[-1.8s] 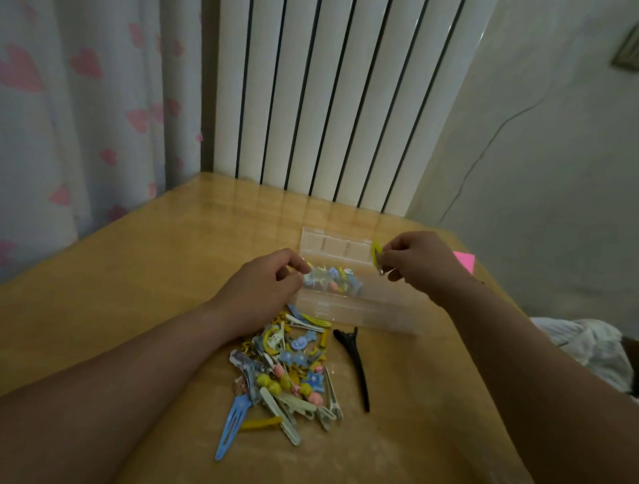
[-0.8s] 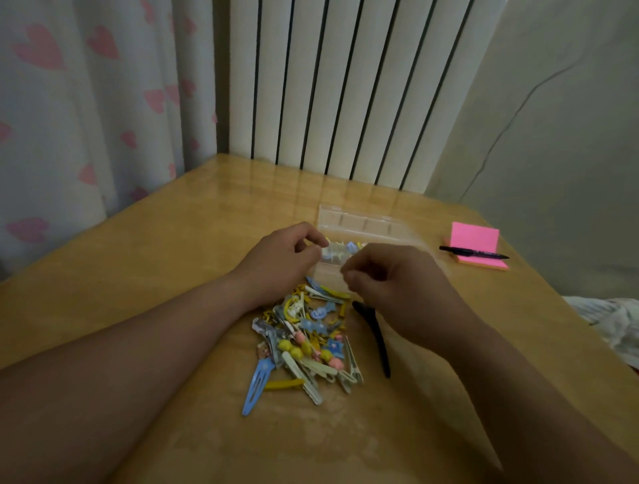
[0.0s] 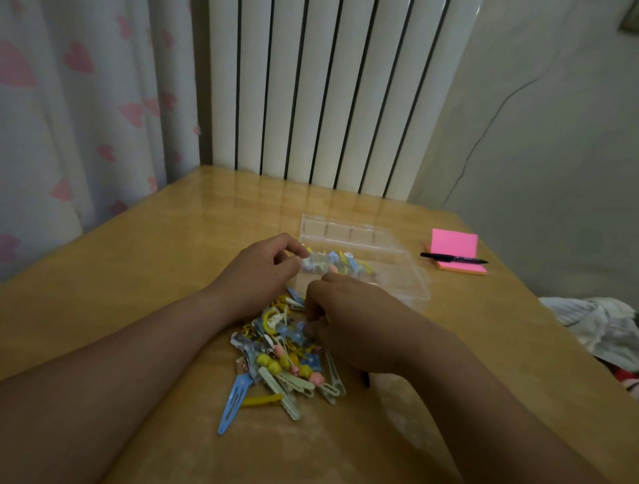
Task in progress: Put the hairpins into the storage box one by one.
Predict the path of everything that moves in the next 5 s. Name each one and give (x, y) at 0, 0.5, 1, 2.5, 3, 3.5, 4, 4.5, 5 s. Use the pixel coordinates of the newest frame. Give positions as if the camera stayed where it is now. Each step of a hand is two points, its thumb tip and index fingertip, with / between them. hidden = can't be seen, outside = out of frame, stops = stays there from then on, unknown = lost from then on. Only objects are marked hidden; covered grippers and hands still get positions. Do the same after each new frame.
light blue round-charm hair clip: (302, 326) (382, 232) hidden hidden hidden hidden hidden hidden hidden
grey-blue hair clip: (291, 334) (291, 334) (291, 334) (385, 226) (368, 262) hidden hidden hidden hidden
wide yellow hair clip: hidden hidden hidden (295, 338) (295, 338) (295, 338) (295, 338) (305, 325) (299, 310)
right hand: (307, 321)/(310, 315) (381, 232)/(384, 238) (375, 251)/(370, 253) (389, 222)/(387, 230) (373, 257)/(368, 258) (367, 240)/(358, 239) (290, 345)/(289, 322) (290, 344)/(298, 311) (312, 296)/(318, 297)

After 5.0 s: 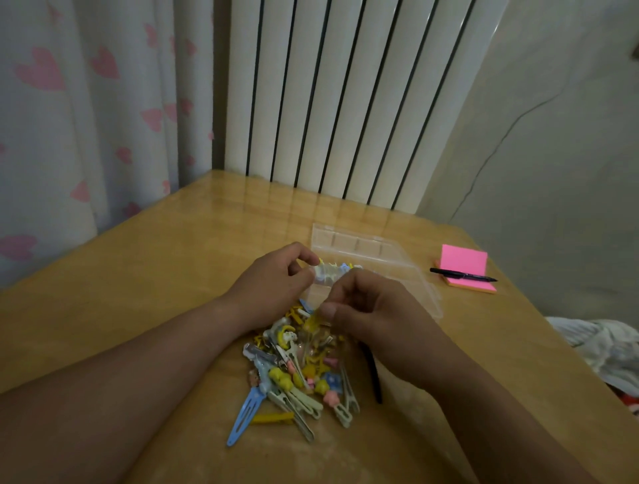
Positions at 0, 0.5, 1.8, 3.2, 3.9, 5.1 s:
wide yellow hair clip: (313, 322) (397, 266) hidden hidden hidden hidden
pale green hair clip: (298, 355) (298, 355) (298, 355) (391, 272) hidden hidden
white alligator hair clip: (317, 319) (317, 319) (317, 319) (317, 319) (317, 319) (407, 269)
right hand: (328, 309)/(333, 311) (400, 259)/(400, 256) (357, 303)/(345, 304) (398, 275)/(400, 279) (354, 291)/(348, 293) (404, 268)/(409, 276)

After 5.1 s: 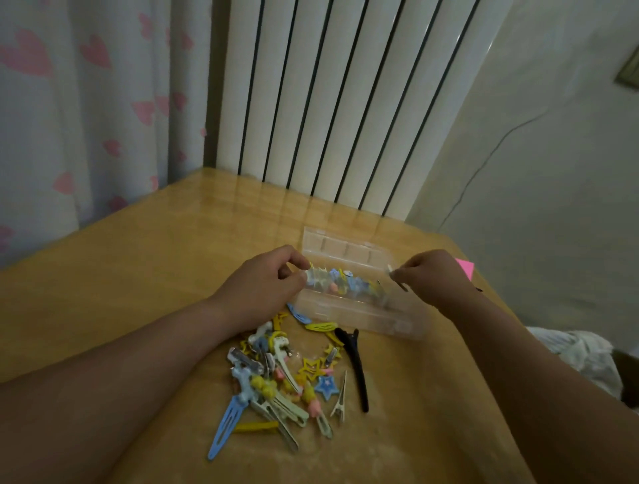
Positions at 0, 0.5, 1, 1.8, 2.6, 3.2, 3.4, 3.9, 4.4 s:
white alligator hair clip: (396, 276) (388, 286) hidden hidden (385, 288) stops
yellow snap hair clip: (321, 326) (321, 326) (321, 326) (352, 272) (390, 264) (393, 295) (393, 295) hidden hidden
small yellow and grey hair clip: (332, 353) (332, 353) (332, 353) (332, 353) (332, 353) (332, 353) (324, 357) (374, 277) (392, 280)
right hand: (393, 275)/(398, 284) (389, 284)/(404, 291) (326, 315)/(321, 314) (359, 273)/(355, 280) (389, 258)/(393, 272) (328, 345)/(312, 334) (320, 356)/(313, 341) (370, 279)/(375, 273) (393, 277)/(396, 277)

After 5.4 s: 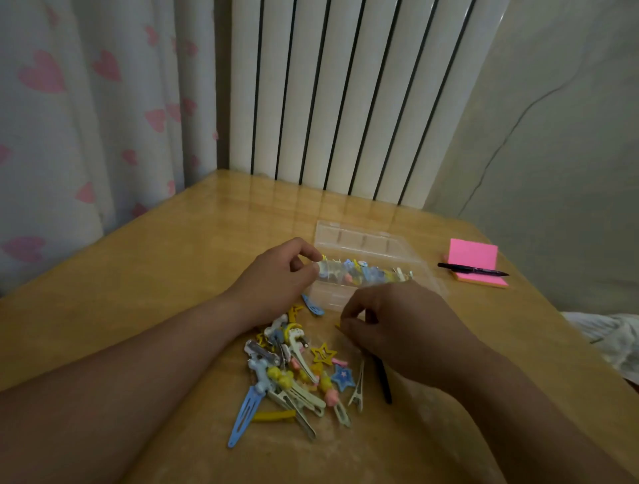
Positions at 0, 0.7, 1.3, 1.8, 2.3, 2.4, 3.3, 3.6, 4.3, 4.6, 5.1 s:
slim yellow hair clip: (340, 326) (379, 254) (389, 268) hidden hidden hidden hidden hidden hidden hidden hidden
small blue snap hair clip: (313, 305) (313, 305) (313, 305) (313, 305) (313, 305) (313, 305) (315, 314) (315, 318) (314, 329) (359, 254) (381, 268)
left hand: (316, 262)/(320, 259) (316, 261)/(320, 258) (317, 261)/(321, 259) (319, 260)/(323, 258) (319, 257)/(324, 269) (313, 256)/(326, 262) (325, 262)/(312, 278) (326, 264)/(304, 283) stops
right hand: (343, 316)/(340, 314) (384, 258)/(382, 266) (389, 270)/(402, 274) (394, 241)/(395, 258) (344, 297)/(342, 302) (334, 303)/(331, 300) (318, 308)/(330, 311) (319, 322)/(333, 324) (313, 330)/(321, 327) (358, 254)/(360, 265) (388, 265)/(396, 268)

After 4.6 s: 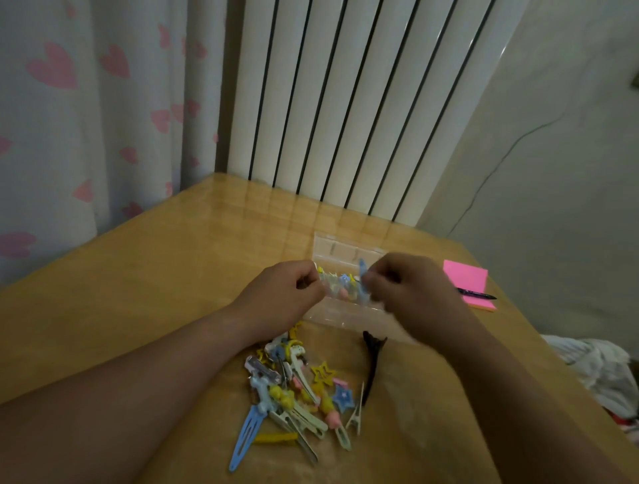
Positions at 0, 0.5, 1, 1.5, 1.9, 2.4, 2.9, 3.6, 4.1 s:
small blue snap hair clip: (362, 273) (378, 285) hidden hidden hidden hidden hidden hidden hidden
yellow ring hair clip: (294, 349) (294, 349) (294, 349) (304, 353) (342, 305) (377, 270) (371, 284) stops
yellow star hair clip: (295, 330) (295, 330) (295, 330) (295, 330) (295, 330) (295, 330) (295, 330) (283, 324) (333, 282)
left hand: (326, 282)/(310, 297) (326, 282)/(308, 297) (323, 280)/(312, 297) (315, 272)/(322, 289) (315, 276)/(323, 290) (315, 282)/(323, 283) (314, 282)/(323, 284) (298, 272)/(310, 267) (312, 265)/(318, 277)
right hand: (363, 273)/(364, 285) (386, 284)/(393, 287) (333, 294)/(330, 304) (309, 356)/(298, 338) (352, 300)/(337, 306) (381, 268)/(382, 270) (394, 261)/(389, 265) (287, 323)/(301, 331) (340, 289)/(349, 303)

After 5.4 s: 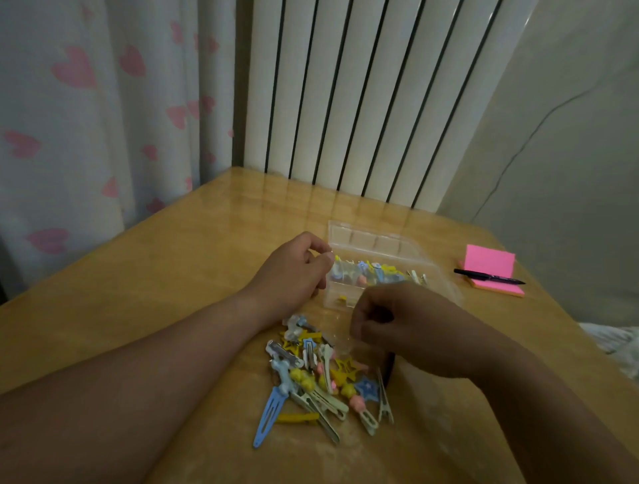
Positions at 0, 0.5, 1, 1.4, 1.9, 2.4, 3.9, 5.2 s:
yellow star hair clip: (348, 368) (348, 368) (348, 368) (346, 367) (369, 265) (341, 300) (341, 300) hidden
right hand: (356, 325)/(355, 333) (350, 284)/(341, 288) (348, 253)/(360, 276) (351, 370)/(350, 354) (370, 255)/(370, 258) (365, 254)/(358, 261) (386, 253)/(383, 261) (338, 330)/(332, 323)

